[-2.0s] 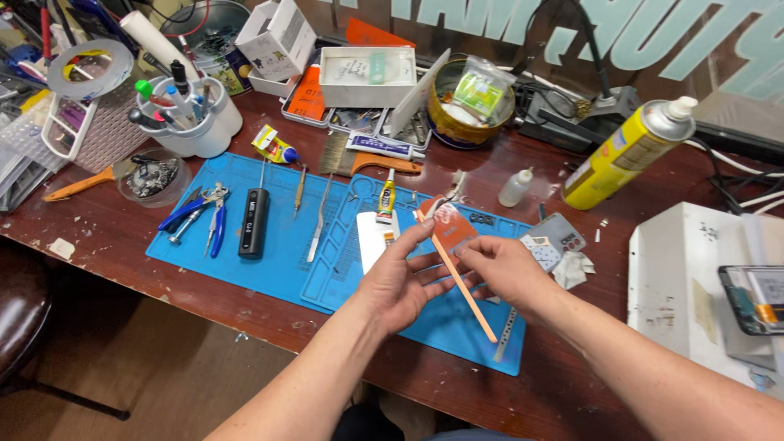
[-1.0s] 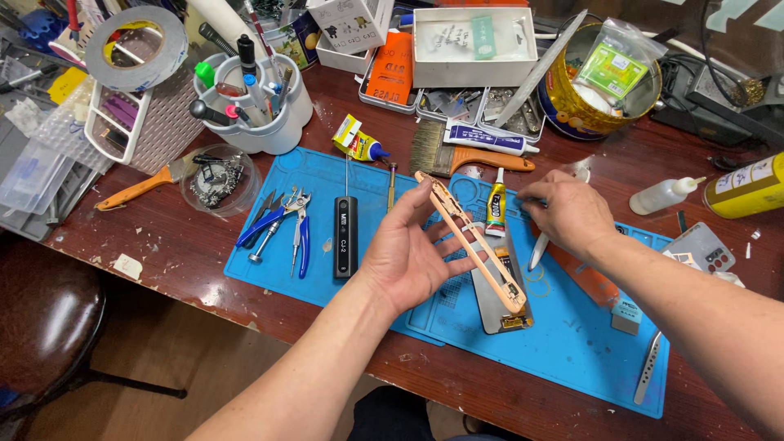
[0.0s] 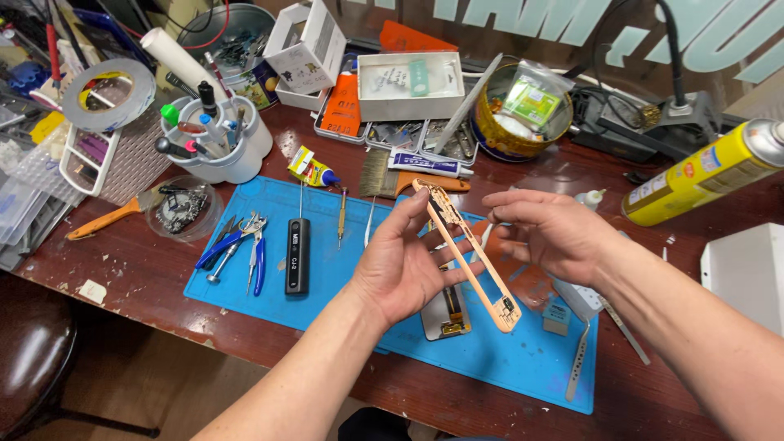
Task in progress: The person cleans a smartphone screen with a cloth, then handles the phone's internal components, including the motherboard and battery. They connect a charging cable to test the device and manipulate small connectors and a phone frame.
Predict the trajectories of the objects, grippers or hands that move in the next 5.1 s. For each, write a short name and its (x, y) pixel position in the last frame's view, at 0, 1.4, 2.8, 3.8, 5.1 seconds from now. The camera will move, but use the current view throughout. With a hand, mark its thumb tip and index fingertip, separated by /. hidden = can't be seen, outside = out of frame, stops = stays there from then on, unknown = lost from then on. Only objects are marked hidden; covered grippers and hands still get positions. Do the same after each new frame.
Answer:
peach phone frame: (467, 256) (571, 284) (575, 286) (594, 315) (606, 295)
left hand: (419, 191)/(442, 207) (539, 227)/(537, 229) (553, 236)/(543, 234) (574, 260)/(562, 261) (556, 235)/(559, 245)
right hand: (502, 211)/(487, 202) (556, 249)/(550, 247) (558, 251)/(558, 235) (574, 281)/(573, 285) (604, 284)/(603, 281)

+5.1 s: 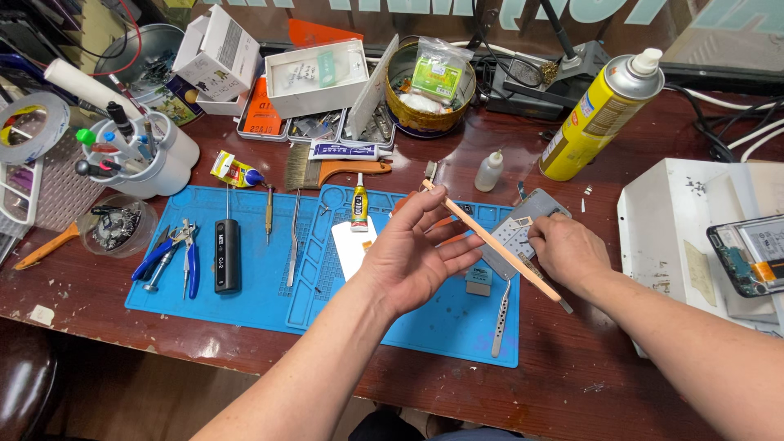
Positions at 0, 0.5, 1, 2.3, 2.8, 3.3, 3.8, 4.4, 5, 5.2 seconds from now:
peach phone frame: (494, 243) (506, 242) (513, 253) (514, 263) (524, 259) (525, 265) (524, 260) (523, 253) (525, 267) (526, 268)
left hand: (435, 192)/(453, 203) (446, 182)/(465, 201) (462, 184)/(481, 189) (470, 196)/(486, 206) (475, 189)/(497, 200) (474, 189)/(505, 223) (474, 184)/(503, 221) (474, 178)/(501, 214) (481, 197)/(505, 223) (481, 196)/(504, 225)
right hand: (532, 239)/(534, 237) (545, 222)/(544, 229) (510, 225)/(509, 240) (498, 234)/(513, 248) (513, 237)/(517, 241) (515, 250)/(514, 256) (513, 252)/(515, 259) (513, 244)/(509, 249) (513, 248)/(514, 251) (513, 252)/(513, 250)

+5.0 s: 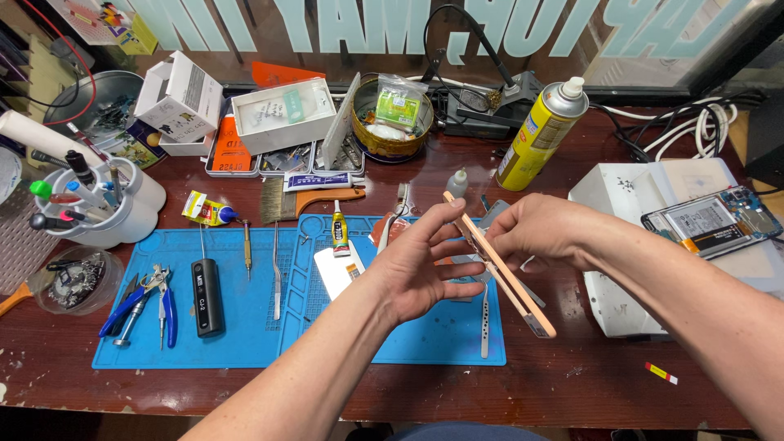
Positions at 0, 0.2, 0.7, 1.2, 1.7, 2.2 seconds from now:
peach phone frame: (499, 265) (499, 265) (501, 266) (499, 259) (498, 252) (501, 246)
left hand: (456, 206)/(476, 228) (455, 205)/(475, 231) (453, 205)/(473, 236) (449, 198)/(474, 230) (448, 194)/(473, 218) (467, 167)/(512, 183)
right hand: (485, 250)/(486, 253) (486, 253)/(485, 252) (487, 257)/(484, 255) (488, 252)/(487, 251) (496, 246)/(489, 244) (522, 226)/(514, 224)

